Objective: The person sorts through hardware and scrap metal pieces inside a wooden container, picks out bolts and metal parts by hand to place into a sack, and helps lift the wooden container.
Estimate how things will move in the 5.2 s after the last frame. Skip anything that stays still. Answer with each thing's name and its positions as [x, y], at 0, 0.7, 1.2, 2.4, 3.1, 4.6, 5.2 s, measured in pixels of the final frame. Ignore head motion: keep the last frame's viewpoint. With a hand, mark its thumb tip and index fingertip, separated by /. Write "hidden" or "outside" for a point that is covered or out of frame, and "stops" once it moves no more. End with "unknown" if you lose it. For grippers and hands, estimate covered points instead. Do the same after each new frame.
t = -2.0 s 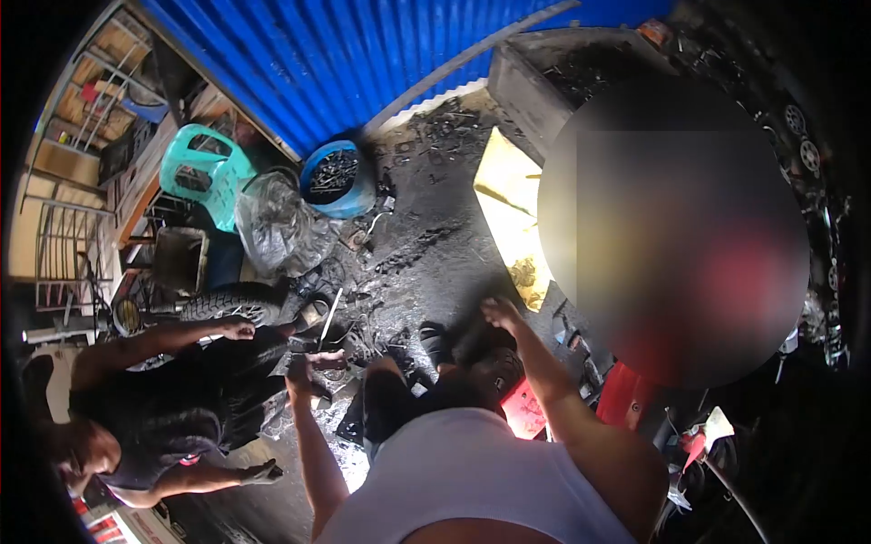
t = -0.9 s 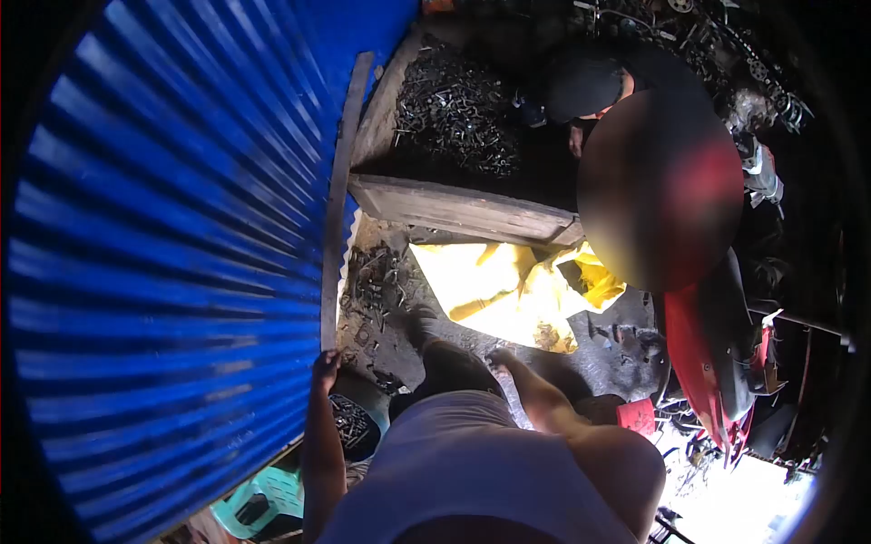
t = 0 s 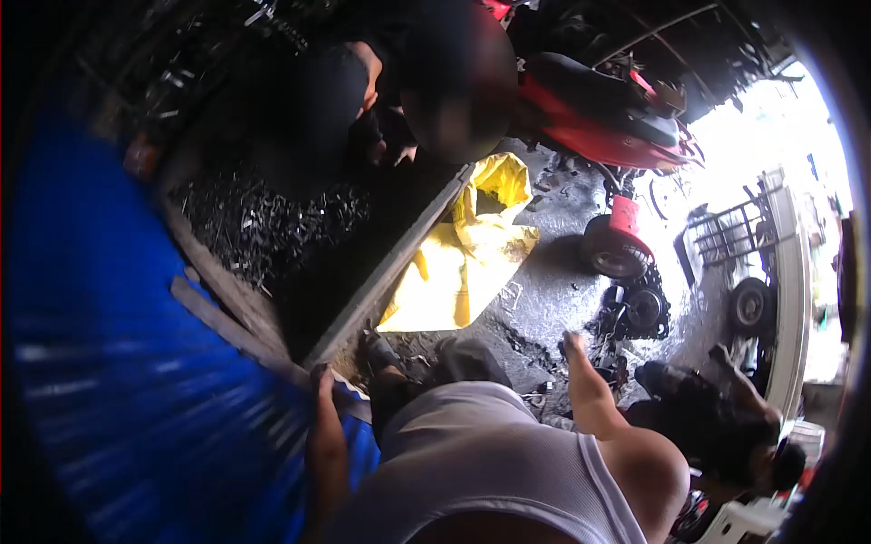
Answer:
left hand: [329, 362]/[331, 366] [364, 347]/[363, 348] [340, 353]/[340, 355] [340, 312]/[337, 314] [311, 332]/[309, 333] stops
right hand: [557, 335]/[558, 337] [490, 396]/[489, 395] [504, 370]/[501, 370] [473, 370]/[471, 373] [445, 341]/[448, 341] [434, 348]/[436, 350] [433, 352]/[435, 352]

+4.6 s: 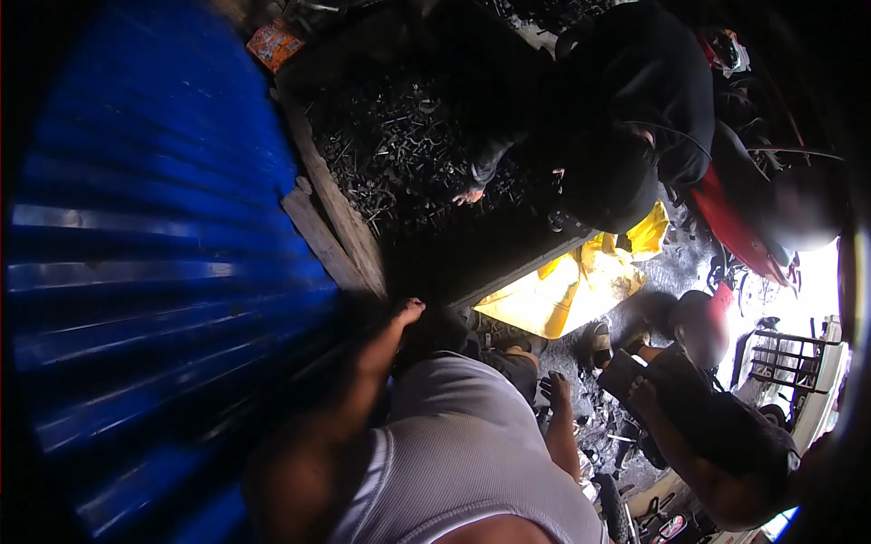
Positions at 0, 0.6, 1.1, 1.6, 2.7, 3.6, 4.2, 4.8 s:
dark metal rod: hidden hidden hidden hidden hidden [434, 157] [467, 254] [558, 257]
left hand: [424, 305]/[420, 305] [427, 302]/[425, 303] [426, 304]/[424, 305] [444, 296]/[440, 297] [431, 178]/[425, 173] [434, 171]/[425, 168] [461, 266]/[452, 263] [549, 277]/[543, 270]
right hand: [552, 372]/[549, 372] [550, 375]/[547, 374] [550, 359]/[546, 360] [515, 261]/[514, 262] [509, 252]/[516, 245] [508, 256]/[517, 246] [512, 253]/[517, 244] [553, 276]/[556, 259]

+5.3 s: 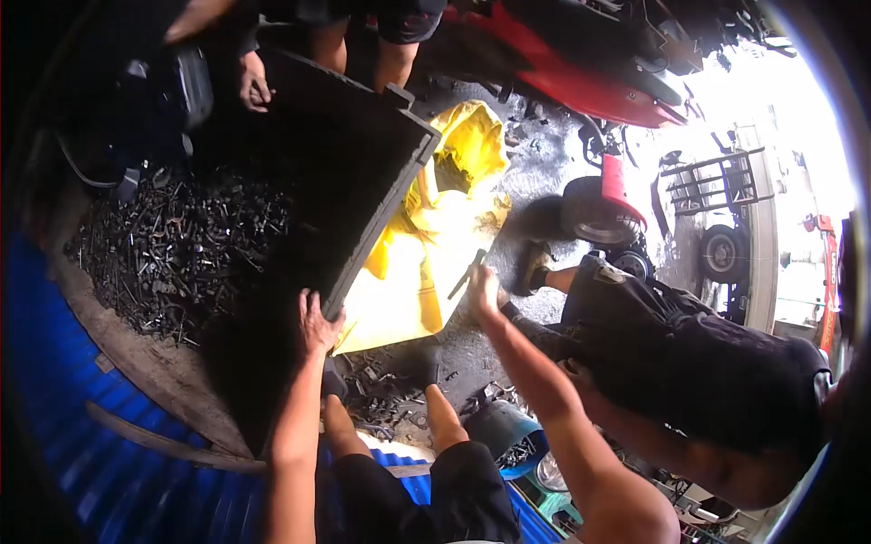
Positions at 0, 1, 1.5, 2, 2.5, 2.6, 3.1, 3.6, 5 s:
left hand: [341, 310]/[315, 294] [345, 311]/[316, 296] [326, 314]/[307, 299] [125, 335]/[109, 336] [112, 346]/[97, 338] [112, 346]/[98, 336] [111, 346]/[96, 336] [112, 345]/[98, 335] [275, 314]/[257, 288]
right hand: [472, 266]/[474, 268] [408, 357]/[408, 343] [309, 248]/[313, 221] [316, 245]/[319, 221] [157, 257]/[151, 251] [141, 237]/[140, 232] [149, 225]/[151, 211] [154, 231]/[154, 211] [469, 209]/[482, 200]

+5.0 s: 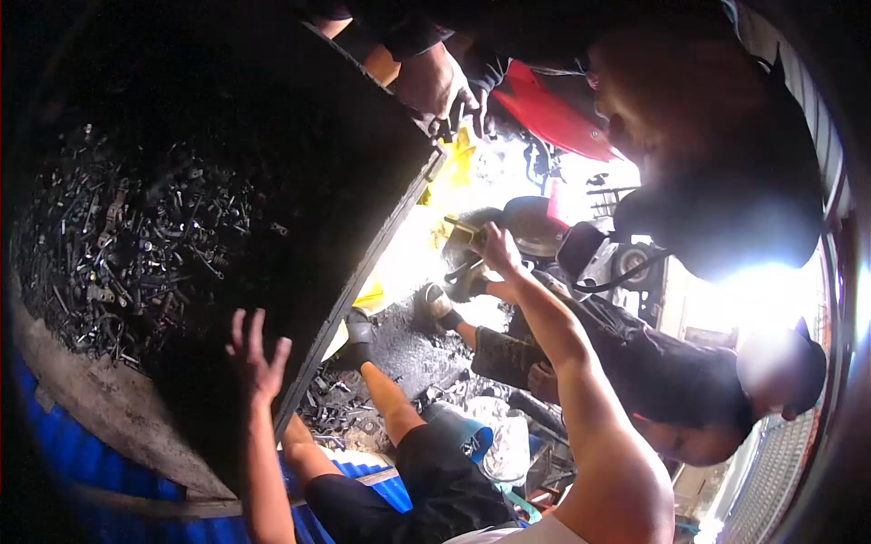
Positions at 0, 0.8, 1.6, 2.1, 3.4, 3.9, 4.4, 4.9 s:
long dark bolt: [467, 230] [476, 195] hidden hidden hidden hidden hidden hidden
long steel shaft: [76, 202] [76, 202] [76, 202] [76, 202] [87, 244] [212, 240] [466, 250] [463, 178]
left hand: [283, 345]/[259, 314] [326, 363]/[287, 349] [64, 348]/[50, 351] [52, 363]/[38, 365] [54, 365]/[40, 371] [62, 366]/[47, 367] [334, 324]/[312, 316] [337, 324]/[308, 317]
right hand: [476, 238]/[488, 230] [478, 194]/[479, 192] [231, 352]/[226, 345] [66, 276]/[59, 259] [73, 251]/[73, 245] [172, 355]/[172, 338] [482, 264]/[485, 268] [472, 167]/[477, 172]

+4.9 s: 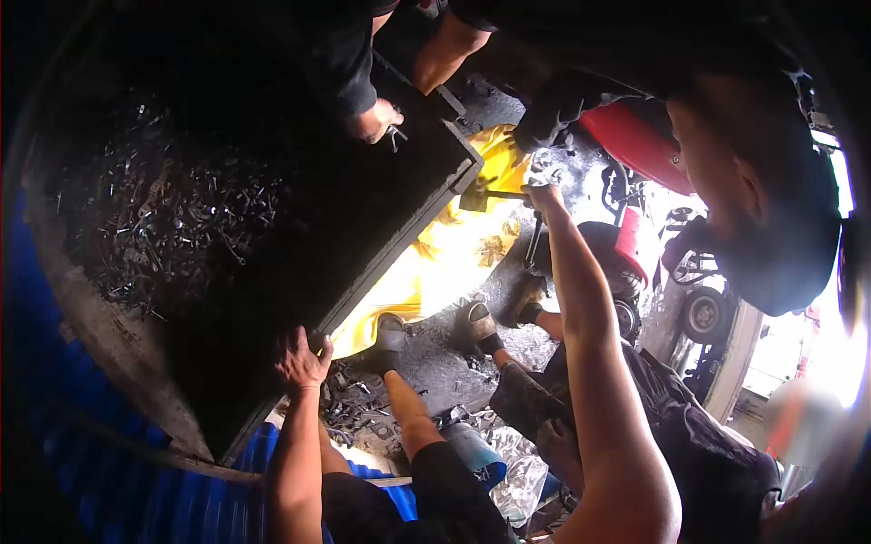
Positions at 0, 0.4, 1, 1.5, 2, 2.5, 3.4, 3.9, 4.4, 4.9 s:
long steel shaft: [514, 196] [535, 202] [493, 195] hidden hidden hidden hidden hidden hidden hidden
long metal rod with rusty end: hidden hidden hidden hidden hidden hidden [120, 291] [138, 301] [167, 316] [222, 340]
left hand: [327, 339]/[300, 326] [326, 339]/[297, 326] [325, 337]/[296, 326] [332, 347]/[302, 327] [167, 322]/[172, 327] [138, 286]/[138, 287] [101, 277]/[105, 274] [139, 265]/[135, 274] [147, 270]/[151, 275] [227, 337]/[235, 341]
right hand: [521, 185]/[527, 192] [529, 193]/[535, 201] [483, 218]/[483, 198] [397, 319]/[408, 303] [342, 245]/[375, 236] [335, 252]/[365, 241] [331, 252]/[361, 241] [332, 253]/[361, 240] [338, 256]/[370, 243] [333, 250]/[369, 244]

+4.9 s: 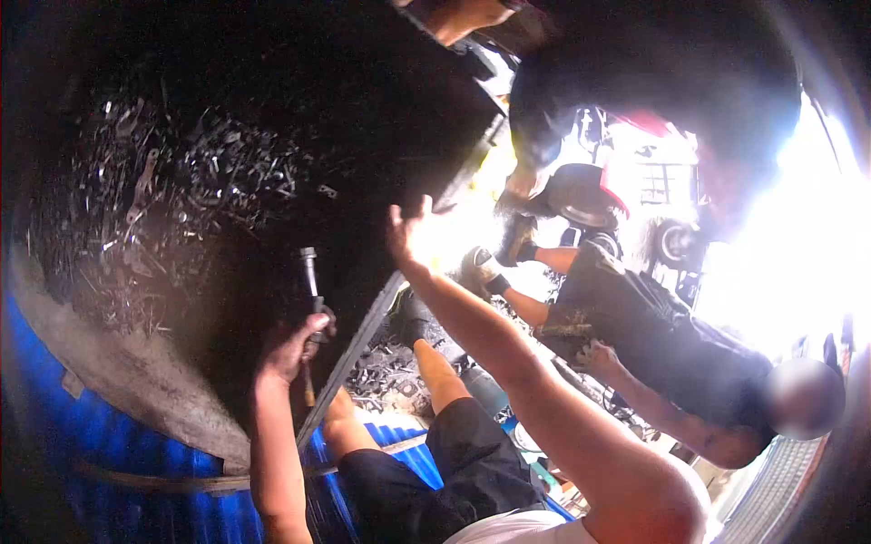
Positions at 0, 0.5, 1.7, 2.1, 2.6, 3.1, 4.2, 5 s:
long metal rod with rusty end: [313, 324] [521, 257] hidden hidden hidden hidden hidden hidden
left hand: [323, 318]/[327, 321] [558, 219]/[553, 228] [397, 409]/[395, 409] [152, 394]/[128, 404] [115, 386]/[116, 398] [124, 381]/[118, 400] [117, 387]/[115, 405] [118, 390]/[114, 405]
right hand: [398, 209]/[432, 199] [491, 313]/[508, 291] [462, 348]/[454, 335] [255, 406]/[249, 401] [117, 303]/[105, 289] [114, 295]/[107, 270] [122, 305]/[120, 286] [118, 285]/[121, 277]

